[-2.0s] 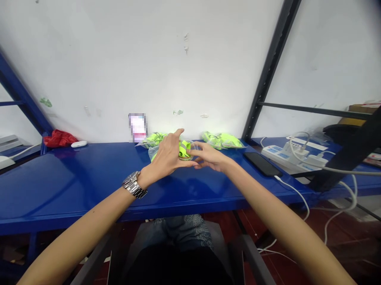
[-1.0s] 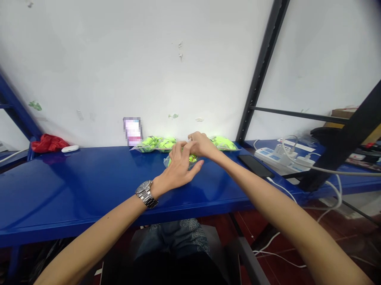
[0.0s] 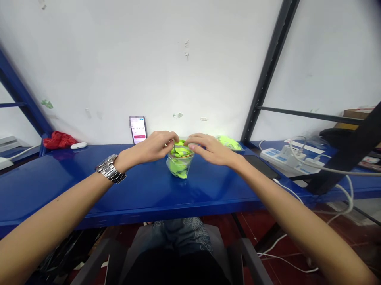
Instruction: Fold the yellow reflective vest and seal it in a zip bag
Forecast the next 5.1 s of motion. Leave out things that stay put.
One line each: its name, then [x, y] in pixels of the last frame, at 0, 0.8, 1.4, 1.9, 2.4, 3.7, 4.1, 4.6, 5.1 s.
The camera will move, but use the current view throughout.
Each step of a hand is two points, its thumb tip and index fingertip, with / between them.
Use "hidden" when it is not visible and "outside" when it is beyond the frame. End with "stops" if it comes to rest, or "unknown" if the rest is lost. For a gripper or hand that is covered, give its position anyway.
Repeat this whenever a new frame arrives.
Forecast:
zip bag with yellow reflective vest: [180, 160] [178, 159] [178, 153] [178, 152] [180, 157] [179, 162] [177, 163] stops
left hand: [173, 144]/[178, 144] [168, 150]/[164, 149] [174, 149]/[179, 141] [182, 147]/[181, 139] [171, 145]/[180, 144] [176, 145]/[174, 148] [173, 144]/[172, 148] [188, 148]/[186, 150] [187, 148]/[183, 152]
right hand: [191, 148]/[184, 148] [189, 151]/[195, 152] [190, 151]/[184, 144] unknown

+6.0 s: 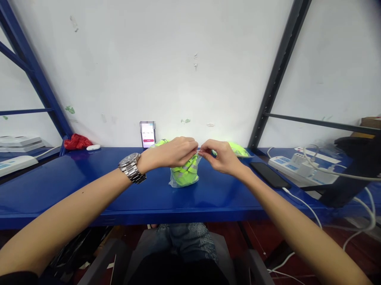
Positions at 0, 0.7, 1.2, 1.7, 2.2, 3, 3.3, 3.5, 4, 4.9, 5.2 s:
zip bag with yellow reflective vest: [185, 169] [190, 173] [204, 167] [199, 169] [197, 173] [195, 174] [196, 175] [198, 176] [197, 180] [192, 155] [195, 149]
left hand: [197, 153]/[191, 157] [194, 157]/[188, 160] [196, 153]/[191, 149] [193, 155]/[191, 159] [193, 157]/[192, 159] [182, 158]/[187, 161] [171, 162]/[183, 163] [175, 164]/[185, 168] [171, 182]/[175, 189] [184, 181]/[182, 181] [183, 181]/[182, 181]
right hand: [201, 153]/[202, 156] [211, 151]/[209, 156] [221, 152]/[222, 155] [210, 153]/[210, 153] [211, 157]/[209, 160] [205, 160]/[205, 162] [211, 165]/[208, 167] [211, 168]/[212, 172] [217, 190]/[214, 193] [201, 163]/[189, 158] [201, 155]/[194, 151]

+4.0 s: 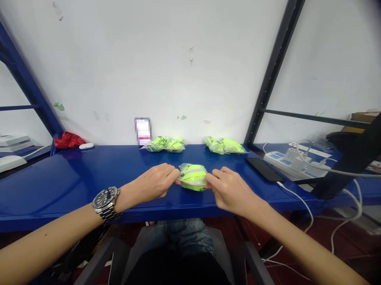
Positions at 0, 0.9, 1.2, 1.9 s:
zip bag with yellow reflective vest: [193, 177] [189, 152] [191, 146] [189, 146]
left hand: [167, 179]/[172, 186] [180, 178]/[179, 178] stops
right hand: [213, 186]/[210, 189] [197, 160]/[185, 155] [197, 152]/[191, 148] [221, 142]/[218, 139]

